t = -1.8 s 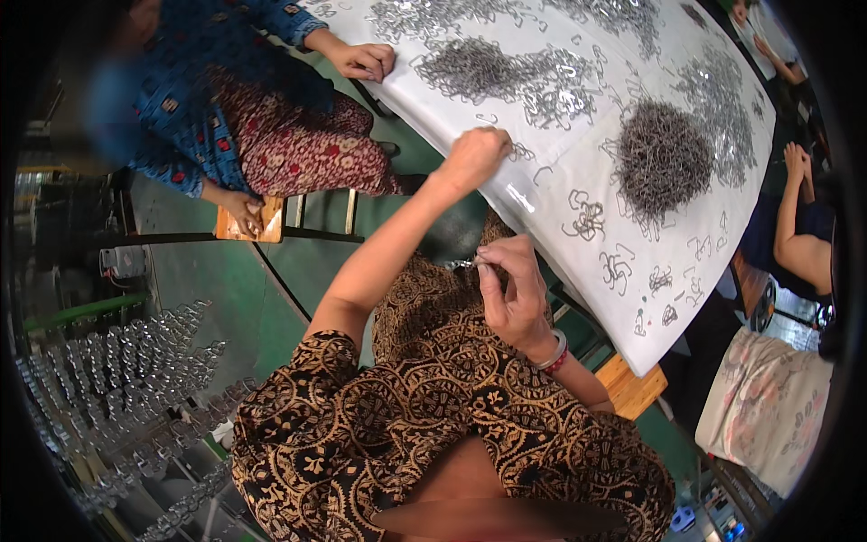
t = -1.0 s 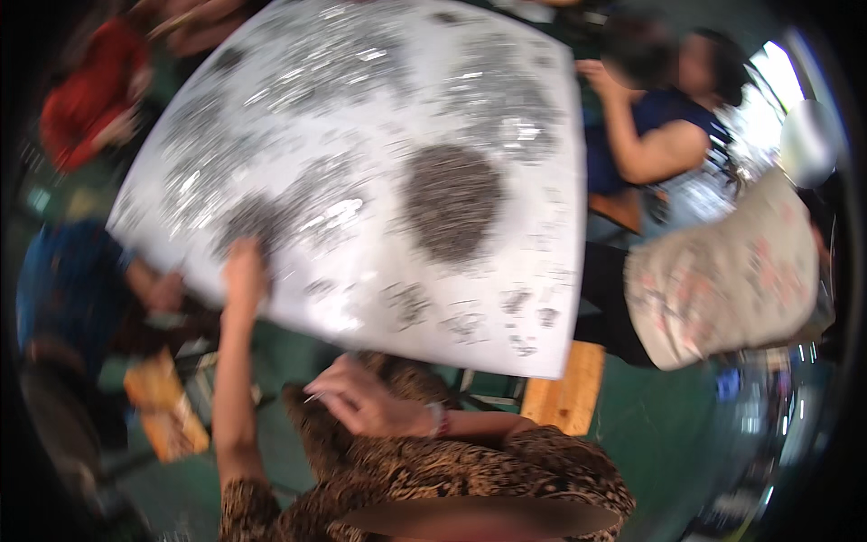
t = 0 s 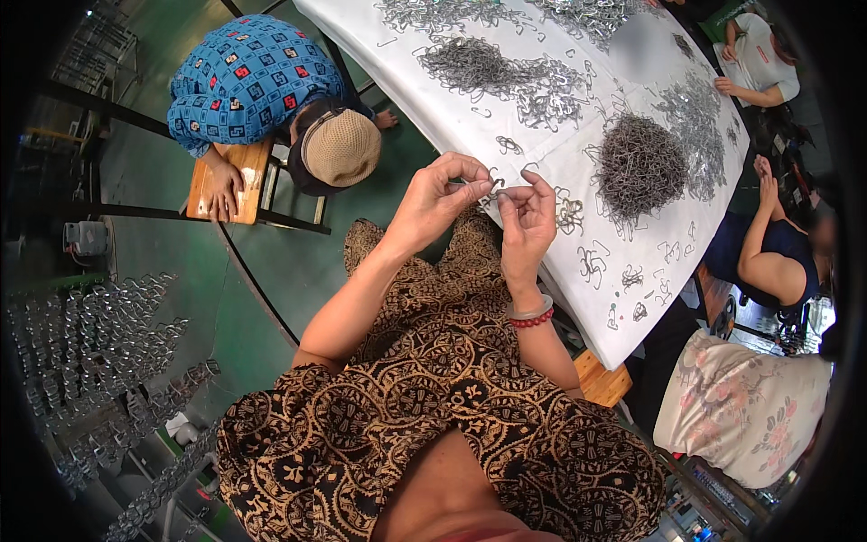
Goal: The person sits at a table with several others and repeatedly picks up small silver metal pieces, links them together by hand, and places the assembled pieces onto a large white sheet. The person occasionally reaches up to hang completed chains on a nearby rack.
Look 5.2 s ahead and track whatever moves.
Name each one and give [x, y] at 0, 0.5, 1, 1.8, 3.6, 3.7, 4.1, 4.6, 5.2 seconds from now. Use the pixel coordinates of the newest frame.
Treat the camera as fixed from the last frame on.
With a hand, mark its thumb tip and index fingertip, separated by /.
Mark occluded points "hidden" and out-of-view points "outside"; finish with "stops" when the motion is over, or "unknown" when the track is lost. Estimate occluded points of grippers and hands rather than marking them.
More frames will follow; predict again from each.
chain of linked metal hooks and clips: [488, 201] [487, 196] [463, 195] [467, 203] [453, 179] [453, 178] [466, 182] [465, 191] [470, 184]
thin wire hook: [490, 173] [483, 172] [468, 181] [467, 203] hidden hidden hidden hidden hidden
flat silver clip: hidden hidden hidden [492, 149] [457, 180] [457, 178] hidden hidden hidden
thin wire hook: hidden hidden hidden hidden [442, 170] [442, 170] [465, 175] stops
flat silver clip: hidden hidden hidden hidden hidden hidden hidden [568, 129] [484, 166]
left hand: [486, 188]/[487, 185] [475, 182]/[473, 178] [459, 189]/[459, 184] [448, 190]/[451, 188] [427, 164]/[429, 161] [430, 171]/[433, 167] [452, 174]/[454, 168] [457, 184]/[456, 179] [458, 190]/[462, 180]
right hand: [501, 197]/[520, 174] [505, 198]/[515, 176] [523, 128]/[527, 118] [506, 157]/[504, 146] [459, 197]/[474, 169] [459, 197]/[474, 168] [465, 199]/[484, 169] [562, 131]/[567, 127] [498, 172]/[494, 162]

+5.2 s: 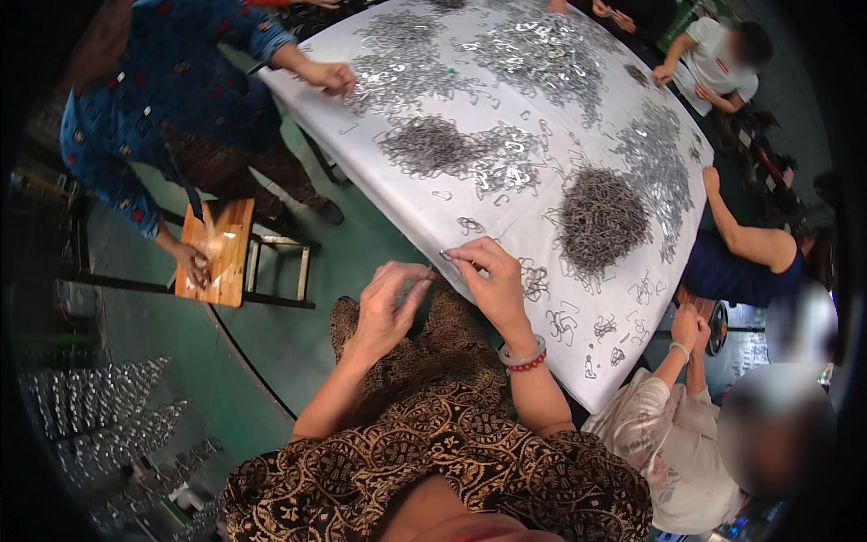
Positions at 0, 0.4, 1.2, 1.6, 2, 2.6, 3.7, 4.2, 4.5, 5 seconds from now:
flat silver clip: [446, 255] [431, 274] [434, 286] [439, 271] [442, 262] hidden hidden hidden hidden hidden
thin wire hook: hidden hidden hidden [426, 187] [436, 244] [438, 268] [423, 276] hidden hidden hidden
flat silver clip: hidden hidden hidden hidden hidden [503, 202] [433, 264] [432, 271] [421, 282] [428, 285]
left hand: [422, 282]/[424, 274] [425, 296]/[423, 276] [429, 174]/[429, 170] [423, 189]/[422, 184] [429, 260]/[426, 248] [420, 273]/[421, 269] [416, 283]/[412, 274] [420, 289]/[413, 263] [405, 187]/[406, 179] [422, 167]/[420, 165]
right hand: [459, 259]/[455, 250] [440, 284]/[449, 278] [441, 296]/[447, 294] [445, 279]/[451, 270] [447, 270]/[457, 257] [509, 214]/[502, 206] [438, 275]/[452, 245] [436, 282]/[451, 255] [428, 290]/[440, 270] [437, 291]/[447, 274]

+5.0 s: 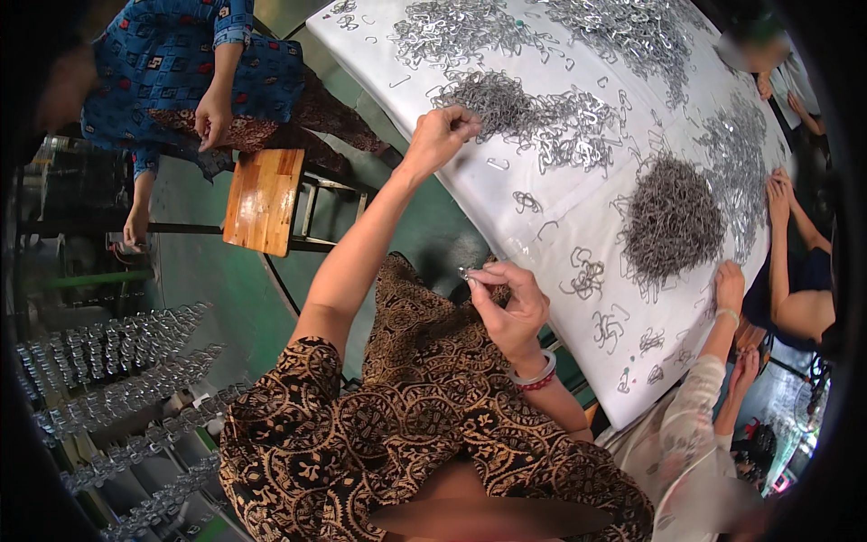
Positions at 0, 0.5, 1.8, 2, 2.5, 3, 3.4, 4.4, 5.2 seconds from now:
chain of linked metal hooks and clips: [463, 272] [465, 328] [457, 316] [458, 306] [463, 280] [481, 250] [476, 251] [453, 260] [458, 254]
flat silver clip: [463, 272] [465, 328] [457, 316] [458, 309] [463, 280] hidden hidden hidden hidden
thin wire hook: hidden hidden hidden hidden hidden [466, 226] [467, 231] [453, 250] hidden
flat silver clip: hidden hidden hidden hidden hidden hidden hidden [471, 196] [460, 252]
left hand: [478, 129]/[477, 126] [536, 218]/[547, 221] [483, 171]/[479, 167] [466, 136]/[463, 132] [448, 113]/[449, 107] [453, 233]/[455, 224] [459, 245]/[458, 238] [439, 266]/[440, 257] [448, 145]/[449, 139]
right hand: [474, 279]/[486, 265] [472, 333]/[481, 327] [467, 321]/[481, 315] [466, 314]/[477, 306] [473, 284]/[485, 272] [486, 253]/[504, 233] [483, 253]/[498, 235] [481, 204]/[483, 198] [466, 261]/[470, 260]

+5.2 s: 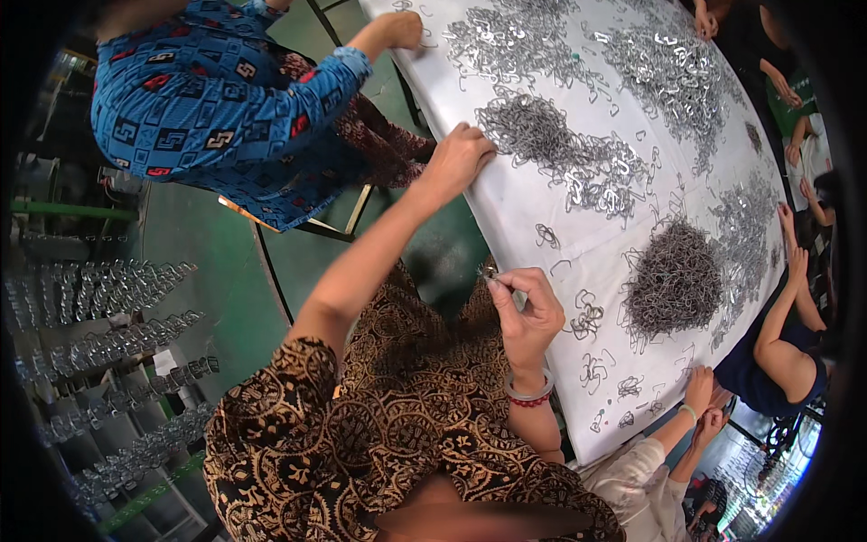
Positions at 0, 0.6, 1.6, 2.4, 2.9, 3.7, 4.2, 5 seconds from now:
chain of linked metal hooks and clips: [486, 272] [478, 276] [488, 267] [462, 276] [456, 278] [458, 263] [464, 268] [471, 270]
thin wire hook: hidden [504, 179] [490, 257] [464, 263] [461, 261] [462, 249] [470, 251] [476, 257]
left hand: [486, 157]/[487, 152] [496, 179]/[500, 173] [475, 272]/[477, 263] [453, 282]/[452, 273] [449, 275]/[450, 268] [449, 253]/[452, 247] [456, 262]/[458, 256] [462, 270]/[464, 263]
right hand: [493, 282]/[498, 281] [499, 278]/[505, 276] [572, 220]/[584, 214] [610, 209]/[616, 192] [650, 167]/[640, 168] [617, 216]/[626, 193] [603, 219]/[608, 208] [606, 219]/[603, 212]

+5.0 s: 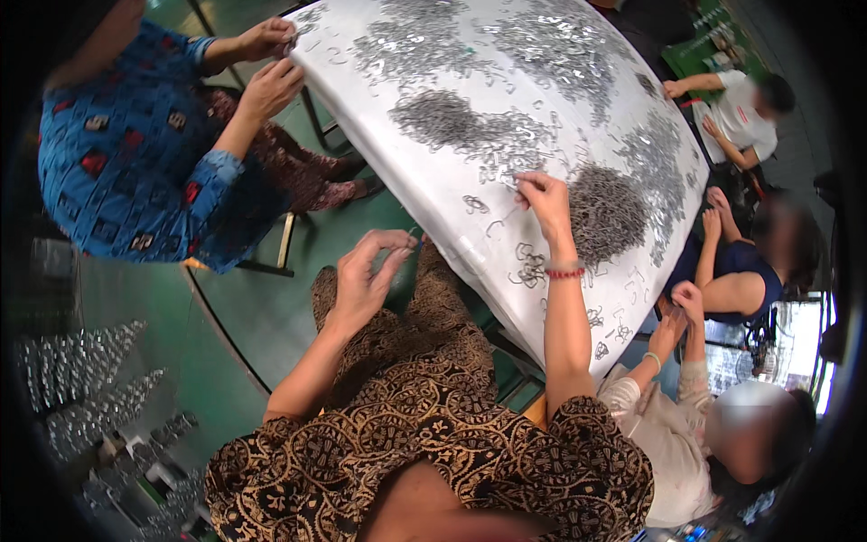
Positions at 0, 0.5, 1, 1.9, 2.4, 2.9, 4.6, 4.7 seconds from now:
chain of linked metal hooks and clips: [412, 247] [435, 239] [426, 246] [432, 242] [432, 234] [419, 225] [406, 234] [408, 234]
flat silver clip: [516, 180] [437, 224] [436, 238] [436, 230] [436, 230] hidden hidden hidden
thin wire hook: hidden hidden hidden [419, 162] [432, 207] [427, 197] hidden hidden
left hand: [404, 250]/[404, 242] [425, 248]/[423, 236] [401, 178]/[404, 168] [411, 170]/[410, 168] [425, 221]/[424, 217] [420, 212]/[418, 207] [409, 116]/[408, 107] [413, 114]/[412, 105]
right hand: [519, 182]/[516, 178] [444, 234]/[455, 210] [442, 246]/[451, 234] [439, 243]/[449, 226] [435, 240]/[445, 224] [516, 195]/[512, 188] [425, 221]/[445, 190] [429, 218]/[449, 187]

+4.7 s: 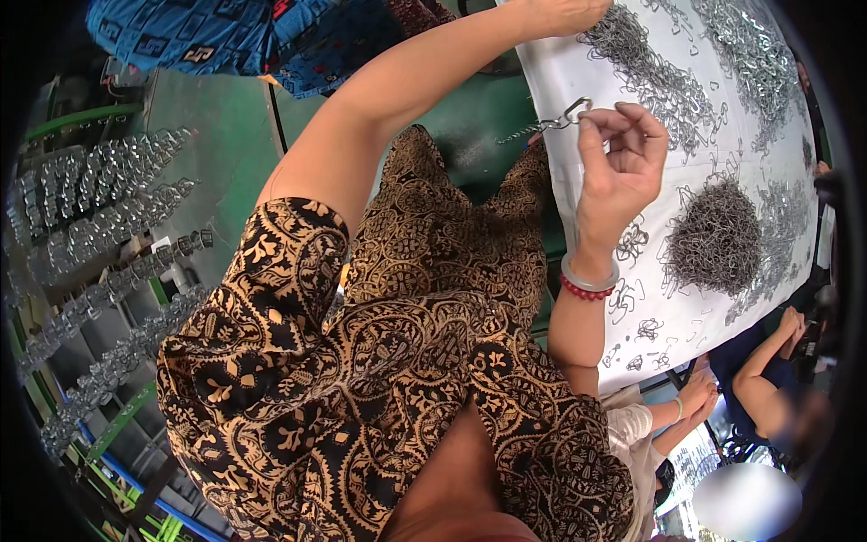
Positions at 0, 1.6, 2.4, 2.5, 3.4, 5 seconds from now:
chain of linked metal hooks and clips: [545, 126] [566, 126] [205, 184] [146, 212] [88, 443] hidden
left hand: [584, 15]/[587, 7] [583, 88]/[582, 80] unknown
right hand: [577, 123]/[616, 103] [584, 114]/[617, 103] [515, 65]/[512, 59] [522, 64]/[516, 57] [533, 48]/[528, 46] [515, 66]/[514, 64]

